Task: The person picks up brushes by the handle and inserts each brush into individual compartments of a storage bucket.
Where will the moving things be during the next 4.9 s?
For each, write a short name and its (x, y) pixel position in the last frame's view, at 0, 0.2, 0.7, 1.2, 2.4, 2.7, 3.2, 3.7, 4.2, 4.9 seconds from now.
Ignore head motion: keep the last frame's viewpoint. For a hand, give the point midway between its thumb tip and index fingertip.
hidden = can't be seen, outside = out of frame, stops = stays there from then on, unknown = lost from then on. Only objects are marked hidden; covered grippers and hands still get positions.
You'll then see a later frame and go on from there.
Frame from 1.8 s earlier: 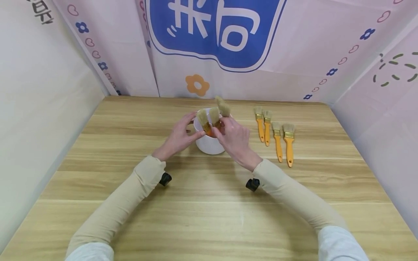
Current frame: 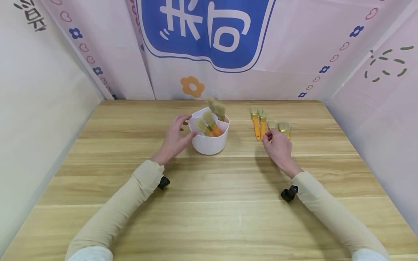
wide orange-handled brush: (285, 130) (285, 130) (285, 130) (283, 141) (284, 143) (285, 142) (283, 136) (281, 131) (280, 122) (268, 109)
right hand: (259, 136) (262, 137) (270, 135) (277, 134) (279, 137) (281, 135) (281, 127) (281, 123) (280, 117) (267, 108)

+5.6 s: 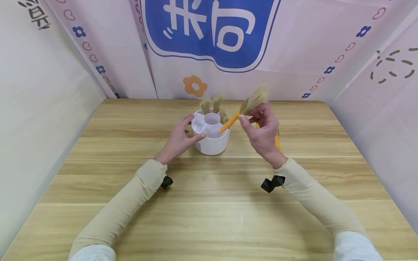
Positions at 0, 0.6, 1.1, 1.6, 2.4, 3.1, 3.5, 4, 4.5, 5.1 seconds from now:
wide orange-handled brush: (242, 112) (214, 118) (205, 122) (206, 123) (205, 124) (201, 123) stops
medium orange-handled brush: (278, 143) (278, 143) (278, 143) (278, 143) (278, 143) (278, 143) (277, 145) (277, 144) (276, 143) (266, 126)
right hand: (238, 113) (208, 124) (199, 130) (199, 131) (202, 134) (244, 133) (265, 131) (270, 134) (271, 134) (269, 116)

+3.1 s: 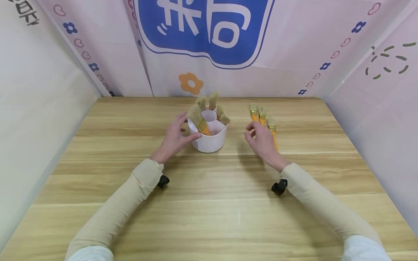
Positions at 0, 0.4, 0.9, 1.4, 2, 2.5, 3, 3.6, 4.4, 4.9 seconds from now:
medium orange-handled brush: (273, 135) (273, 142) (274, 141) (273, 140) (263, 123) (251, 113) (228, 111) (212, 120) (203, 125) (204, 127)
right hand: (240, 131) (262, 128) (267, 131) (267, 131) (266, 113) (258, 100) (230, 102) (204, 120) (199, 126) (240, 110)

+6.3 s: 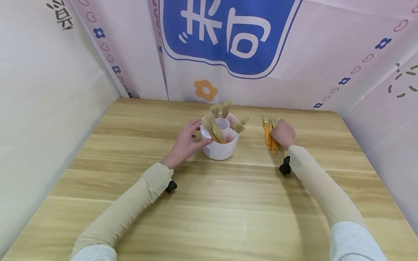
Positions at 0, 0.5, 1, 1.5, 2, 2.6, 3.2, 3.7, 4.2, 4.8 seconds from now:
narrow orange-handled brush: (274, 136) (278, 137) (276, 129) (275, 117) (265, 105) (245, 104) (224, 111) (219, 115) (215, 114) (215, 114)
right hand: (270, 131) (273, 130) (278, 117) (276, 106) (271, 91) (244, 92) (216, 105) (214, 113) (219, 110) (259, 118)

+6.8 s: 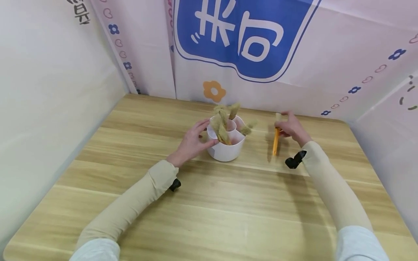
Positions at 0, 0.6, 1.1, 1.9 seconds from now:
narrow orange-handled brush: (277, 134) (272, 132) (266, 117) hidden
right hand: (272, 119) (267, 116) (268, 99) unknown

